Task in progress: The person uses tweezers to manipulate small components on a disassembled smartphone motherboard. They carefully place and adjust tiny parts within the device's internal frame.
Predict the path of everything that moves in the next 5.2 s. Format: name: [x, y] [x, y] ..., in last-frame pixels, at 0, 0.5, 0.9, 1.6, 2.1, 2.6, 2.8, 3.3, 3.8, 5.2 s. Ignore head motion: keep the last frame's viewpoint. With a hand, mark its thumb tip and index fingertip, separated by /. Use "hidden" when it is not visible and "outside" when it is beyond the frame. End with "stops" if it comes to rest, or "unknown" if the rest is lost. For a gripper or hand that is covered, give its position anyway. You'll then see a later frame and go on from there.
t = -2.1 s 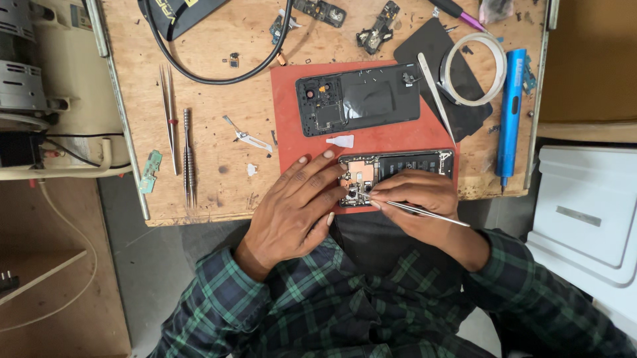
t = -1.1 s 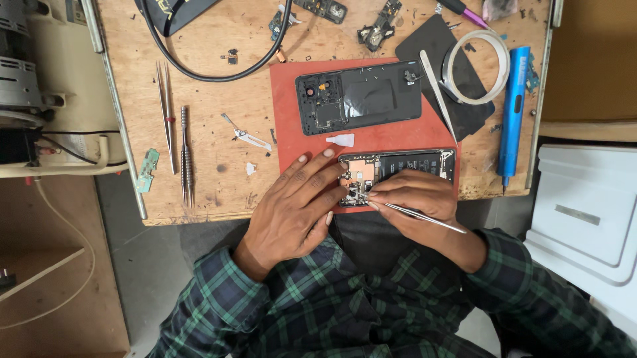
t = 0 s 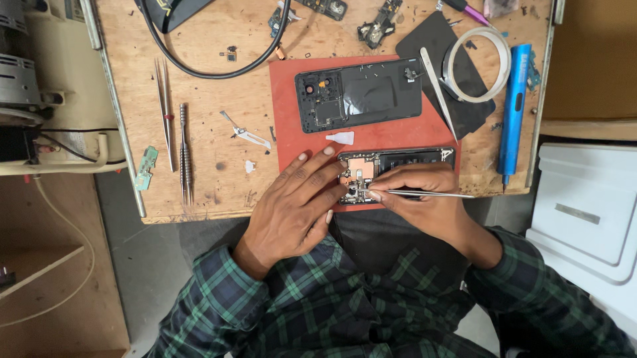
straight silver tweezers: [417, 193] [416, 199] [419, 210] [414, 211] [408, 197] [365, 184] [364, 183] [401, 180] [419, 207] [416, 204]
left hand: [327, 213]/[343, 186] [327, 214]/[344, 187] [328, 216]/[343, 188] [330, 218]/[342, 189] [287, 209]/[294, 185] [251, 189]/[254, 165] [250, 190]/[256, 164] [273, 193]/[279, 164] [277, 193]/[283, 165] [315, 201]/[310, 182]
right hand: [377, 196]/[372, 185] [374, 196]/[373, 185] [374, 199]/[374, 191] [374, 199]/[375, 191] [372, 192]/[370, 178] [340, 182]/[340, 169] [339, 182]/[338, 169] [374, 181]/[373, 170] [393, 202]/[391, 195] [390, 201]/[389, 193]

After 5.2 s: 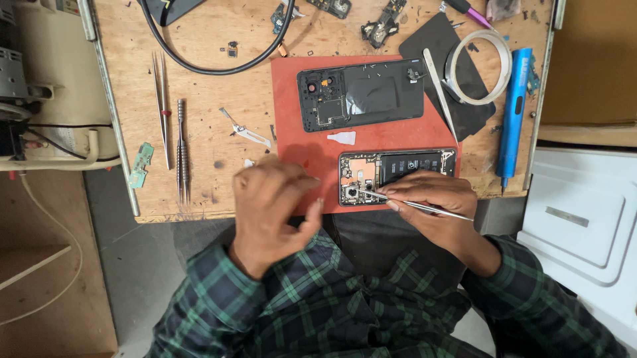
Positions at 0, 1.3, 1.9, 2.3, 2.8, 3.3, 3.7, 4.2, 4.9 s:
straight silver tweezers: [416, 205] [427, 192] [370, 172] [401, 173] [421, 201] [423, 197] [516, 158] [445, 117] [446, 117]
small white plastic pry tool: [342, 137] [342, 137] [342, 137] [342, 137] [342, 137] [342, 137] [342, 137] [342, 137] [358, 149]
left hand: [316, 201]/[311, 182] [351, 204]/[352, 192] [352, 202]/[351, 194] [354, 204]/[352, 193] [352, 203]/[349, 193] [350, 202]/[348, 194] [354, 202]/[349, 195] stops
right hand: [390, 202]/[389, 194] [397, 193]/[396, 181] [345, 180]/[346, 167] [375, 180]/[377, 168] [394, 208]/[397, 196] [394, 207]/[397, 194] [463, 161]/[473, 151] [416, 143]/[415, 126] [364, 157]/[366, 144]

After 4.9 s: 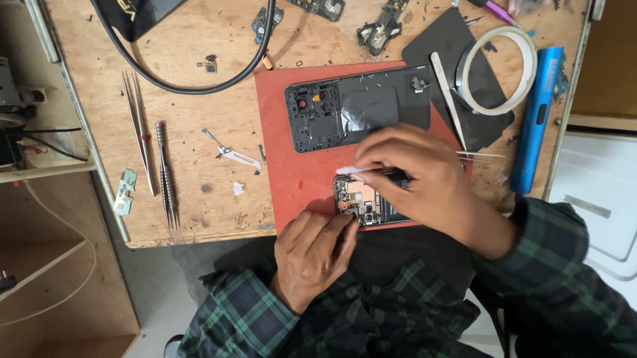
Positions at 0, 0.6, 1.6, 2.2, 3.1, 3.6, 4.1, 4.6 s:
small white plastic pry tool: [354, 169] [365, 211] [362, 208] [363, 208] [361, 210] [356, 196] [377, 205] [372, 216]
right hand: [361, 177]/[363, 164] [371, 219]/[371, 208] [370, 219]/[370, 208] [371, 218]/[370, 207] [371, 221]/[371, 209] [368, 193]/[360, 182] [382, 210]/[370, 194] [373, 224]/[369, 210]

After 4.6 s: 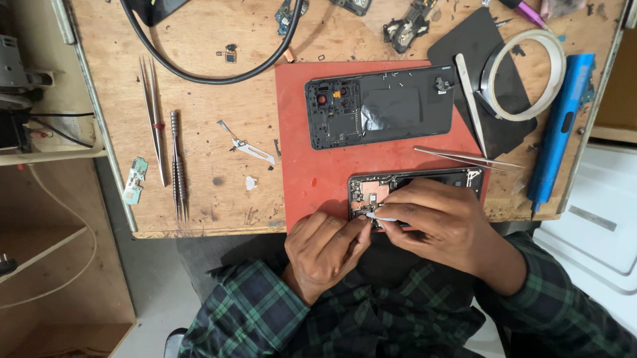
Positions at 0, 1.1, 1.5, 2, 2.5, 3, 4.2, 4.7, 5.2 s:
straight silver tweezers: [467, 158] [467, 158] [467, 158] [467, 158] [475, 162] [470, 191] [439, 225] stops
small white plastic pry tool: [382, 217] [381, 218] [394, 210] [327, 177] stops
right hand: [383, 224]/[380, 211] [382, 226]/[380, 211] [394, 217]/[392, 203] [339, 179]/[331, 171] [453, 173]/[451, 153] [450, 204]/[458, 186] [421, 227]/[428, 217] stops

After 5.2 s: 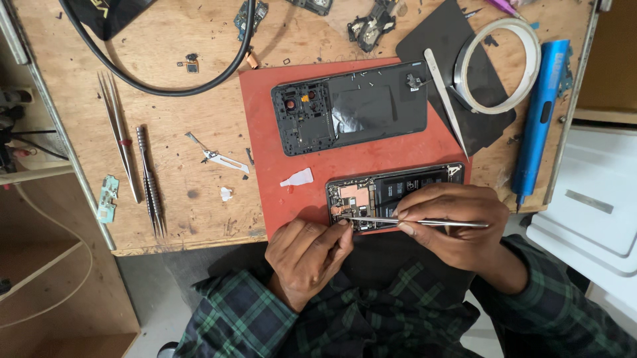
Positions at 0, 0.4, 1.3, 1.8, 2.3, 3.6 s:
straight silver tweezers: [416, 222] [419, 220] [418, 221] [417, 222] [416, 221] [462, 153]
left hand: [347, 223]/[341, 226] [347, 223]/[339, 226] [352, 236]/[324, 221] [354, 235]/[324, 220] [355, 236]/[325, 220] [290, 263]/[287, 253]
right hand: [402, 225]/[407, 214] [405, 222]/[409, 212] [404, 223]/[407, 213] [404, 224]/[407, 214] [402, 223]/[407, 214] [445, 163]/[442, 135]

